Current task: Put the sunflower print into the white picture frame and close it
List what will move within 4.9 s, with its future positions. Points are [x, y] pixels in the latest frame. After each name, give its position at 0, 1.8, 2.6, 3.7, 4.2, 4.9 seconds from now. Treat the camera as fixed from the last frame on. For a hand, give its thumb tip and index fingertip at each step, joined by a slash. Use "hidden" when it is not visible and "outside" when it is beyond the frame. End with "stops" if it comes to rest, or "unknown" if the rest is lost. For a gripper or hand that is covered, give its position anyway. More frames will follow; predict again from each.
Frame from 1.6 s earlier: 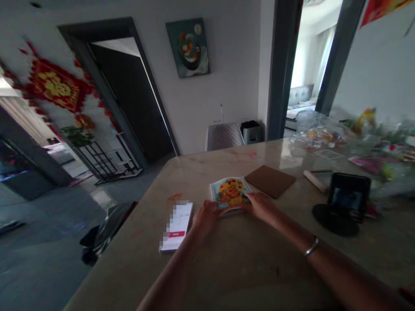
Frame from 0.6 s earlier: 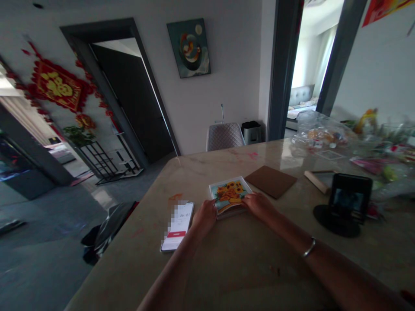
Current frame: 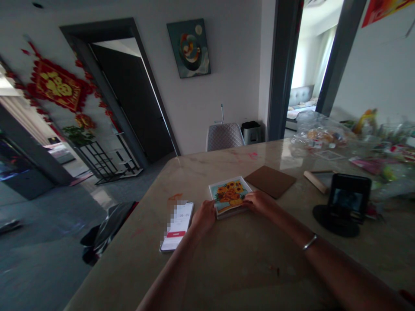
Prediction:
left hand: [213, 209]/[217, 202] [214, 203]/[212, 195] [216, 204]/[216, 200] [215, 213]/[219, 207] [218, 212]/[219, 203] [217, 208]/[217, 200]
right hand: [242, 204]/[244, 206] [247, 191]/[243, 198] [253, 196]/[251, 200] [253, 206]/[251, 206] [255, 198]/[249, 196] [265, 192]/[267, 185]

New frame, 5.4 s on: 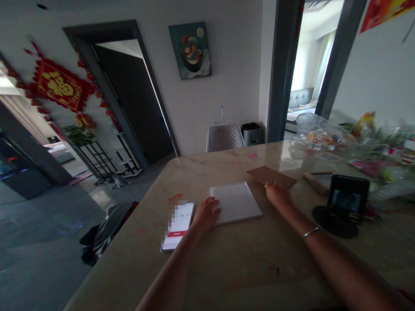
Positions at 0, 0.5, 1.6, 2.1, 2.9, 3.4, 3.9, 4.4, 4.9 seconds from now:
brown backing board: [272, 178] [267, 164] [234, 199] [235, 203] [238, 195] [236, 199] [236, 202] stops
left hand: [218, 208]/[218, 202] [218, 208]/[218, 203] [210, 203]/[214, 197] [211, 201]/[215, 198] [212, 206]/[214, 201] [211, 205]/[215, 199] [215, 206]/[216, 199] stops
right hand: [268, 185]/[270, 188] [285, 173]/[281, 170] unknown

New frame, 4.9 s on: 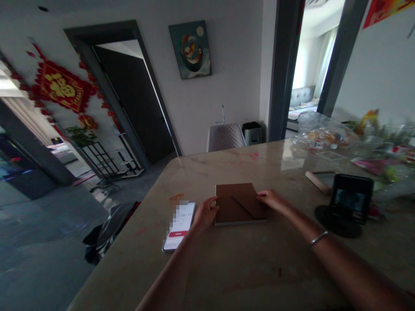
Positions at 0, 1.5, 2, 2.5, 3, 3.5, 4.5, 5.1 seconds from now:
white picture frame: [239, 205] [241, 215] [244, 220] [246, 208] [237, 197] [233, 194] [236, 200] [239, 203]
brown backing board: [239, 203] [241, 214] [244, 219] [246, 207] [237, 197] [234, 194] [236, 199] [239, 202]
left hand: [217, 208]/[217, 198] [217, 191]/[217, 195] [219, 193]/[219, 195] [226, 204]/[226, 207] [224, 202]/[223, 199] [221, 196]/[223, 198] [218, 203]/[222, 204] [217, 202]/[223, 202]
right hand: [256, 198]/[253, 199] [252, 187]/[253, 192] [252, 188]/[252, 193] [257, 184]/[254, 190] [254, 190]/[252, 184] [238, 214]/[228, 200] [232, 223]/[226, 212] [231, 225]/[225, 216]

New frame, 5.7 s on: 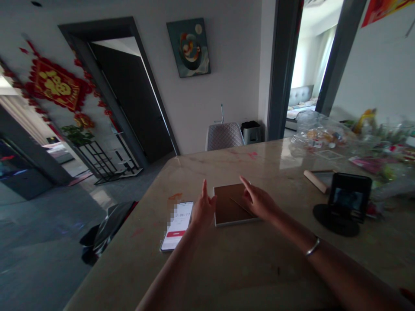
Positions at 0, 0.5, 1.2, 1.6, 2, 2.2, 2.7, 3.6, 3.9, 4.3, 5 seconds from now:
white picture frame: [237, 204] [237, 204] [237, 203] [236, 199] [235, 190] [231, 194] [224, 190] [235, 200] stops
brown backing board: [237, 203] [237, 203] [237, 202] [236, 198] [235, 190] [231, 193] [226, 189] hidden hidden hidden hidden
left hand: [215, 198]/[203, 182] [208, 200]/[198, 179] [215, 205]/[214, 194] [216, 206]/[215, 196] [214, 203]/[213, 193] [216, 199]/[216, 192] [210, 189]/[216, 185] [216, 210]/[219, 197] [220, 201]/[218, 200] [203, 183]/[213, 203] [216, 194]/[214, 211]
right hand: [245, 197]/[240, 177] [265, 186]/[260, 166] [258, 195]/[255, 181] [258, 193]/[253, 181] [254, 188]/[251, 177] [253, 189]/[249, 179] [228, 216]/[226, 192] [234, 206]/[232, 225] [251, 183]/[251, 202] [252, 182]/[254, 195] [252, 186]/[257, 198]

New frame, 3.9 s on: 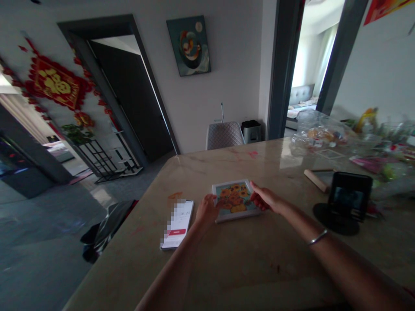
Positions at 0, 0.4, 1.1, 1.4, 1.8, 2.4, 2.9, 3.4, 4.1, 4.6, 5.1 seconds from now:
sunflower print: [235, 199] [236, 198] [235, 200] [234, 198] [240, 183] hidden hidden hidden hidden hidden hidden
white picture frame: [235, 200] [236, 199] [236, 200] [234, 199] [241, 184] [242, 192] [238, 203] [240, 201] stops
brown backing board: hidden hidden hidden hidden hidden [245, 190] [238, 203] [240, 201] stops
left hand: [220, 199]/[218, 198] [203, 182]/[213, 202] [216, 193]/[214, 210] [223, 203]/[216, 203] [234, 210]/[234, 202] [215, 189]/[221, 190] [221, 199]/[223, 196] [228, 209]/[220, 195] [234, 221]/[224, 198] [233, 219]/[223, 197] [232, 221]/[222, 192]
right hand: [251, 182]/[251, 201] [252, 181]/[254, 194] [252, 184]/[257, 196] [251, 189]/[250, 190] [250, 185]/[258, 166] [238, 207]/[226, 192] [230, 214]/[226, 203] [243, 201]/[240, 197] [246, 201]/[241, 198] [249, 199]/[244, 195] [247, 195]/[243, 194]

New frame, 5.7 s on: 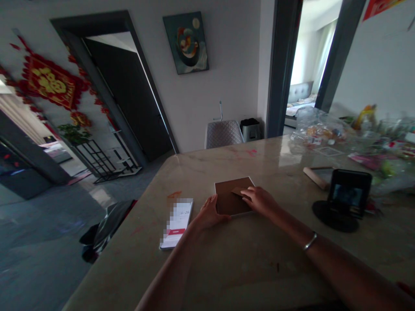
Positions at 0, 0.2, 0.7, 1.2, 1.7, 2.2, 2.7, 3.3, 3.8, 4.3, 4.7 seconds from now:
sunflower print: hidden hidden hidden hidden hidden hidden hidden [241, 212] [232, 197] stops
white picture frame: [237, 197] [237, 197] [238, 197] [232, 195] [232, 202] [231, 207] [231, 204] [243, 209] [232, 198] stops
brown backing board: [237, 196] [237, 196] [238, 196] [232, 195] [232, 201] [231, 207] [231, 201] [239, 186] [267, 174] [267, 176] [266, 178]
left hand: [230, 218]/[222, 194] [229, 217]/[221, 193] [229, 219]/[222, 190] [216, 193]/[218, 189] [211, 191]/[217, 191] [206, 191]/[213, 191] unknown
right hand: [244, 198]/[241, 194] [244, 198]/[241, 194] [246, 193]/[241, 192] [245, 197]/[240, 191] [242, 204]/[238, 193] [241, 208]/[235, 198] [239, 202]/[235, 193] [245, 188]/[241, 181] [267, 176]/[261, 179] unknown

